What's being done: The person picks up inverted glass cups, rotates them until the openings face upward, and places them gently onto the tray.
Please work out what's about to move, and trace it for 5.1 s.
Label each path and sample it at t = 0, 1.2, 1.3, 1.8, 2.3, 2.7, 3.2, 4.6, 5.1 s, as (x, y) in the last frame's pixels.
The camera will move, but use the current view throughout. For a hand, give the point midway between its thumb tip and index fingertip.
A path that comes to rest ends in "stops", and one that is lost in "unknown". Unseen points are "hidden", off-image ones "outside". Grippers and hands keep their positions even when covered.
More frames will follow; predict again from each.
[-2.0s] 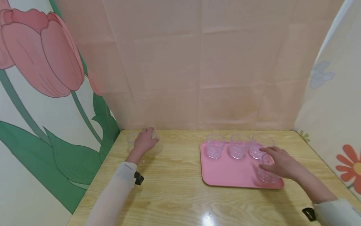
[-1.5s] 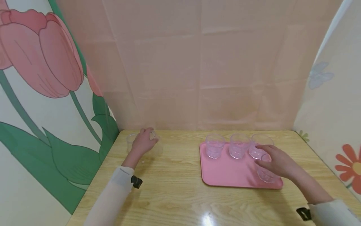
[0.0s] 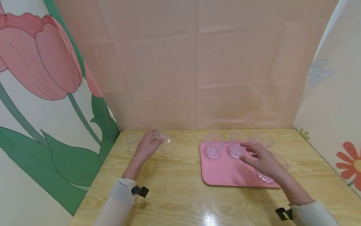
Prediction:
clear ribbed glass cup: (162, 143) (173, 147) (174, 147) (179, 151) (185, 155) (189, 158) (193, 159) (197, 159) (198, 159)
left hand: (167, 133) (174, 137) (174, 138) (178, 143) (183, 147) (189, 149) (192, 151) (197, 151) (197, 151)
right hand: (246, 151) (233, 152) (232, 152) (226, 153) (222, 154) (219, 154) (216, 154) (211, 155) (210, 155)

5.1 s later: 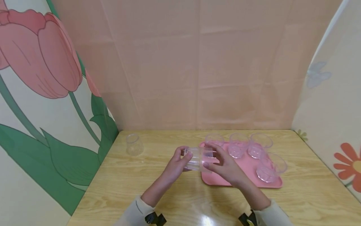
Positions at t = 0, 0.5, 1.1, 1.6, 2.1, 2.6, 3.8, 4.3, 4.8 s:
clear ribbed glass cup: (199, 159) (200, 160) (204, 160) (208, 160) (213, 160) (219, 160) (233, 162) (238, 162) (240, 162)
left hand: (198, 151) (199, 152) (197, 152) (193, 151) (189, 150) (184, 149) (173, 147) (169, 144) (164, 142)
right hand: (211, 154) (212, 154) (215, 153) (219, 153) (223, 153) (228, 154) (240, 156) (243, 156) (245, 155)

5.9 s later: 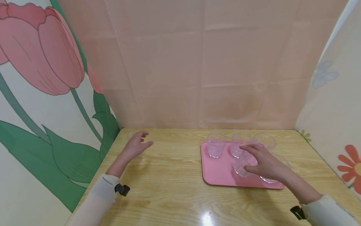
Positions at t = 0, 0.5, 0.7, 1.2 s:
left hand: (157, 138) (154, 136) (153, 135) (150, 133)

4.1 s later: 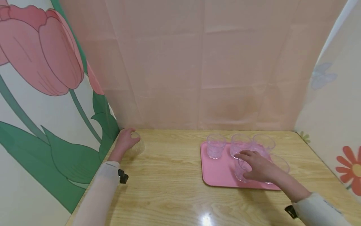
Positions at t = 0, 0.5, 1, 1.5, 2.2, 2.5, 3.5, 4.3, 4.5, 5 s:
clear smooth glass cup: (136, 144) (136, 144) (136, 144) (137, 143) (137, 143) (137, 143) (139, 143) (143, 143) stops

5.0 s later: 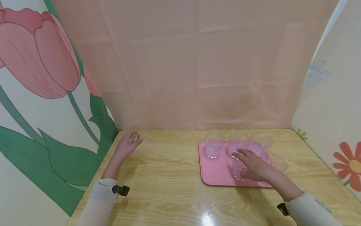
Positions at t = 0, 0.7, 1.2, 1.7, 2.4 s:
clear smooth glass cup: (144, 144) (147, 145) (150, 146) (154, 147) (159, 150)
left hand: (145, 134) (148, 135) (152, 137) (154, 139) (160, 140)
right hand: (243, 164) (242, 163) (239, 158) (235, 153) (232, 151)

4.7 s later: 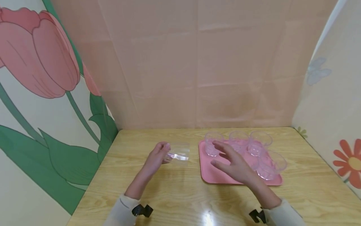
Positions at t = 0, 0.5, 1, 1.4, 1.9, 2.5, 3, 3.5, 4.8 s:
clear smooth glass cup: (178, 153) (181, 153) (184, 154) (188, 154) (192, 155) (194, 154) (194, 155) (197, 155) (213, 155)
left hand: (176, 145) (179, 145) (182, 145) (186, 146) (189, 147) (191, 147) (193, 149) (195, 149) (184, 145)
right hand: (219, 152) (216, 152) (213, 152) (211, 152) (209, 152) (206, 152) (207, 152) (209, 151) (222, 151)

